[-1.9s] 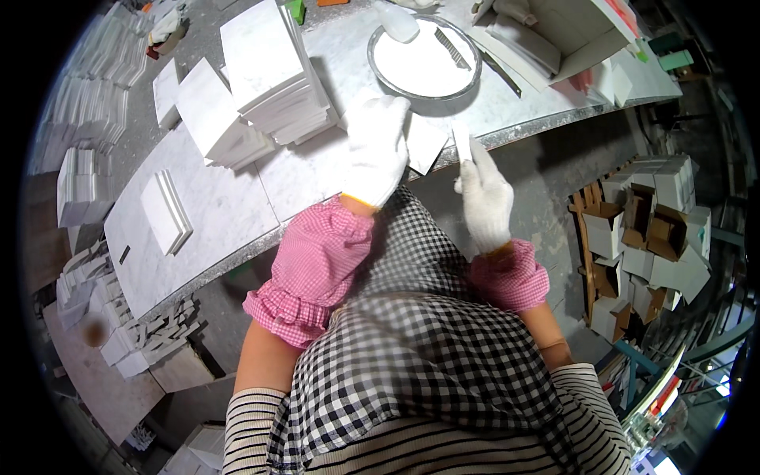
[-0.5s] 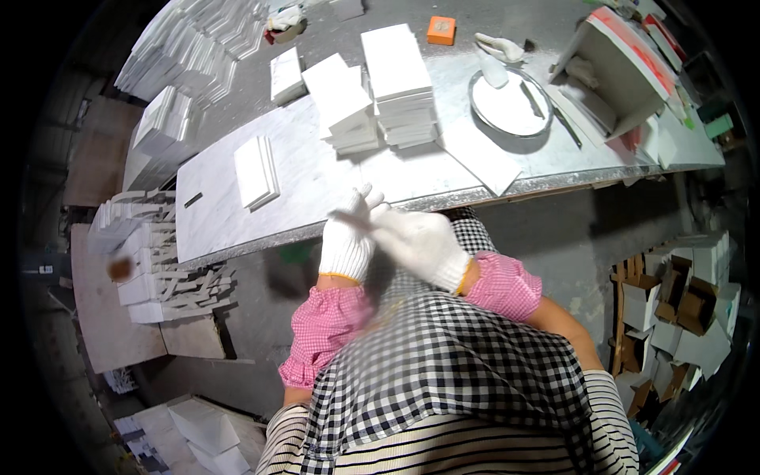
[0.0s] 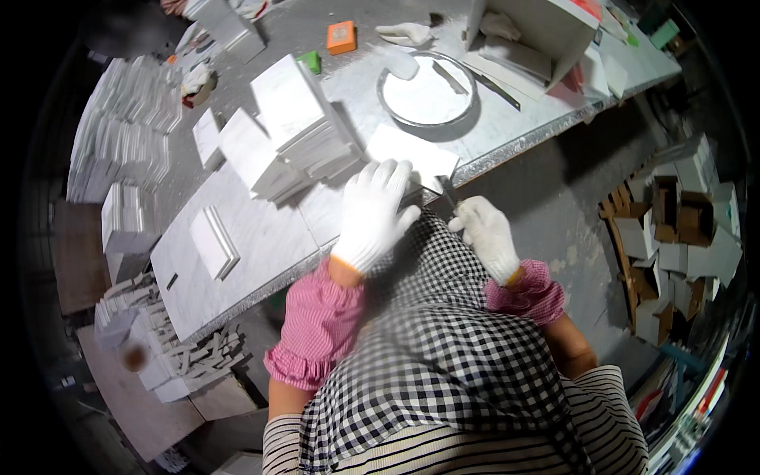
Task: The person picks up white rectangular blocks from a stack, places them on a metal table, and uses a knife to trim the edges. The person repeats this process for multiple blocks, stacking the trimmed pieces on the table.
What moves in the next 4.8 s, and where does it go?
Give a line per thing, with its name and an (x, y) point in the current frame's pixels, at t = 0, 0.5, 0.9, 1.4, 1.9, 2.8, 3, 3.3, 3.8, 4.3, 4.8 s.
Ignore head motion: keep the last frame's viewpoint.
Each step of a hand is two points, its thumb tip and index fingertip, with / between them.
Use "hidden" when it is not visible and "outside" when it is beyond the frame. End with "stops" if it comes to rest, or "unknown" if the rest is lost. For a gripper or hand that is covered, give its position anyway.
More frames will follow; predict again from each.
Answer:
white marble tile: (413, 156) (429, 165) (434, 171) (420, 177) (418, 179) (418, 179) (418, 178) (416, 181) (421, 184) stops
dark metal knife blade: (449, 194) (478, 176) (483, 167) (468, 166) (441, 172) (435, 169) (432, 170) (423, 176) (452, 172) (440, 170) (439, 174)
left hand: (411, 210)/(402, 164) (418, 195)/(425, 140) (426, 207)/(424, 145) (422, 209)/(402, 164) (436, 200)/(400, 168) (426, 198)/(404, 172) (426, 196)/(405, 170) (422, 192)/(403, 168) (421, 211)/(405, 168) stops
right hand: (461, 208)/(454, 214) (478, 193)/(472, 199) (480, 187)/(473, 190) (473, 186)/(469, 186) (444, 187)/(450, 176) (437, 189)/(446, 168) (435, 190)/(441, 169) (430, 196)/(435, 178) (466, 186)/(459, 162) (457, 181)/(443, 158) (458, 188)/(443, 164)

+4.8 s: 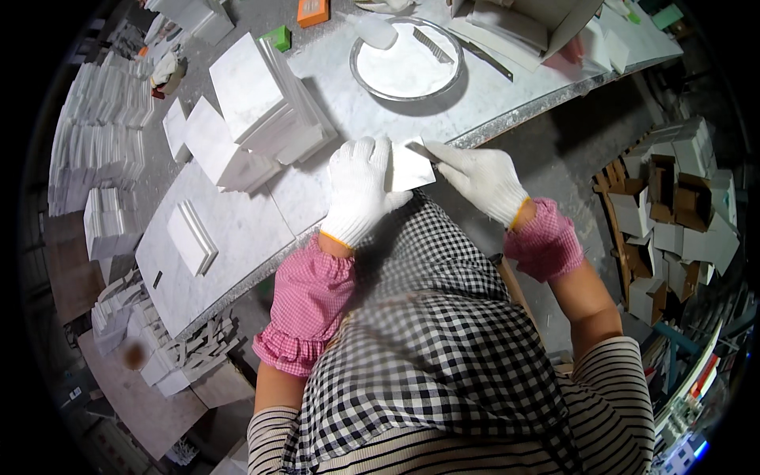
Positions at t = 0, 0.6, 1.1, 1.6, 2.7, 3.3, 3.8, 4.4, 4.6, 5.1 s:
white marble tile: (401, 167) (402, 166) (400, 164) (401, 166) (369, 182) (376, 166) (385, 162) stops
dark metal knife blade: (423, 152) (428, 168) (426, 170) (482, 155) (467, 177) (429, 149) (415, 145) (411, 143) (407, 143) (415, 145)
left hand: (402, 194)/(386, 142) (404, 195)/(385, 141) (404, 195)/(385, 140) (393, 200)/(382, 145) (355, 192)/(363, 176) (367, 172)/(344, 144) (396, 189)/(375, 134) stops
right hand: (444, 167)/(427, 142) (449, 182)/(431, 158) (444, 188)/(430, 163) (477, 177)/(490, 141) (472, 192)/(472, 192) (453, 161)/(457, 166) (434, 160)/(437, 160) (433, 156)/(435, 161) (428, 157)/(430, 160) (431, 157)/(438, 160)

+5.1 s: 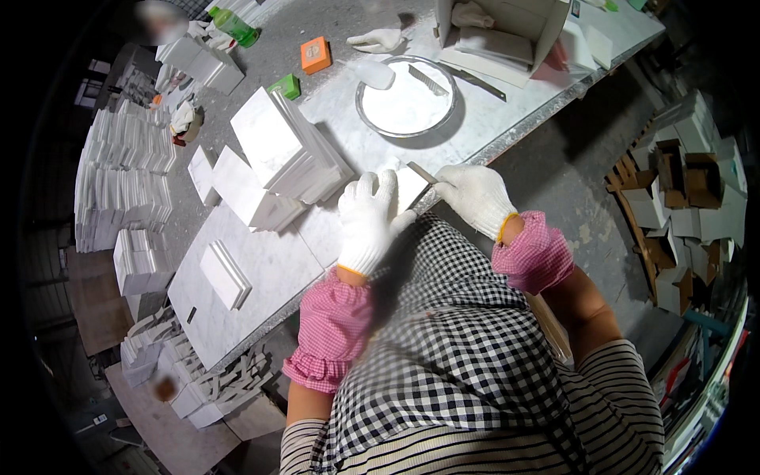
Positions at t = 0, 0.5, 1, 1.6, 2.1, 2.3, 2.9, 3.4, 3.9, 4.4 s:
white marble tile: (401, 192) (404, 192) (399, 194) (385, 211) (386, 225) (387, 228) (384, 231) (383, 235) (391, 243) (392, 241)
dark metal knife blade: (424, 175) (420, 173) (426, 164) (392, 177) (391, 200) (395, 207) (413, 184) (406, 186) (398, 180) (389, 187)
left hand: (411, 214)/(390, 171) (413, 216)/(390, 171) (406, 218)/(381, 168) (400, 237)/(351, 178) (405, 242)/(361, 182) (402, 242)/(363, 185) (400, 256)/(380, 184) (386, 247)/(386, 187) (405, 240)/(391, 190) (412, 238)/(385, 191)
right hand: (439, 184)/(447, 186) (438, 181)/(444, 185) (443, 176)/(446, 178) (422, 187)/(420, 196) (422, 205)/(421, 211) (425, 212)/(422, 219) (438, 197)/(431, 206) (424, 212)/(411, 200) (417, 201)/(412, 201) (410, 203)/(410, 203)

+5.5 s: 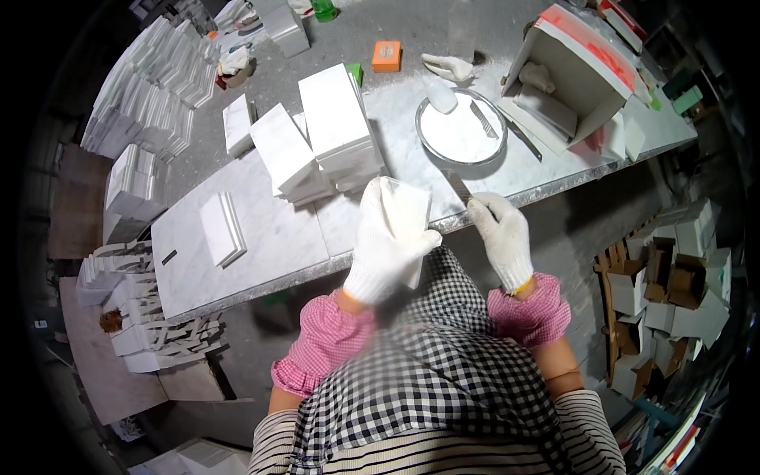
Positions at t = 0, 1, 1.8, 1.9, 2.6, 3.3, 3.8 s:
white marble tile: (406, 223) (446, 195) (454, 187) stops
dark metal knife blade: (458, 188) (474, 151) (461, 154) (461, 154) (459, 152) (482, 162) hidden
left hand: (435, 236)/(390, 180) (427, 148)/(437, 146) (436, 138)/(448, 138) stops
right hand: (474, 204)/(471, 200) (492, 150)/(489, 158) (479, 168)/(472, 168) (478, 168)/(472, 168) (477, 165)/(471, 164) (501, 149)/(507, 144) (440, 101)/(451, 89)

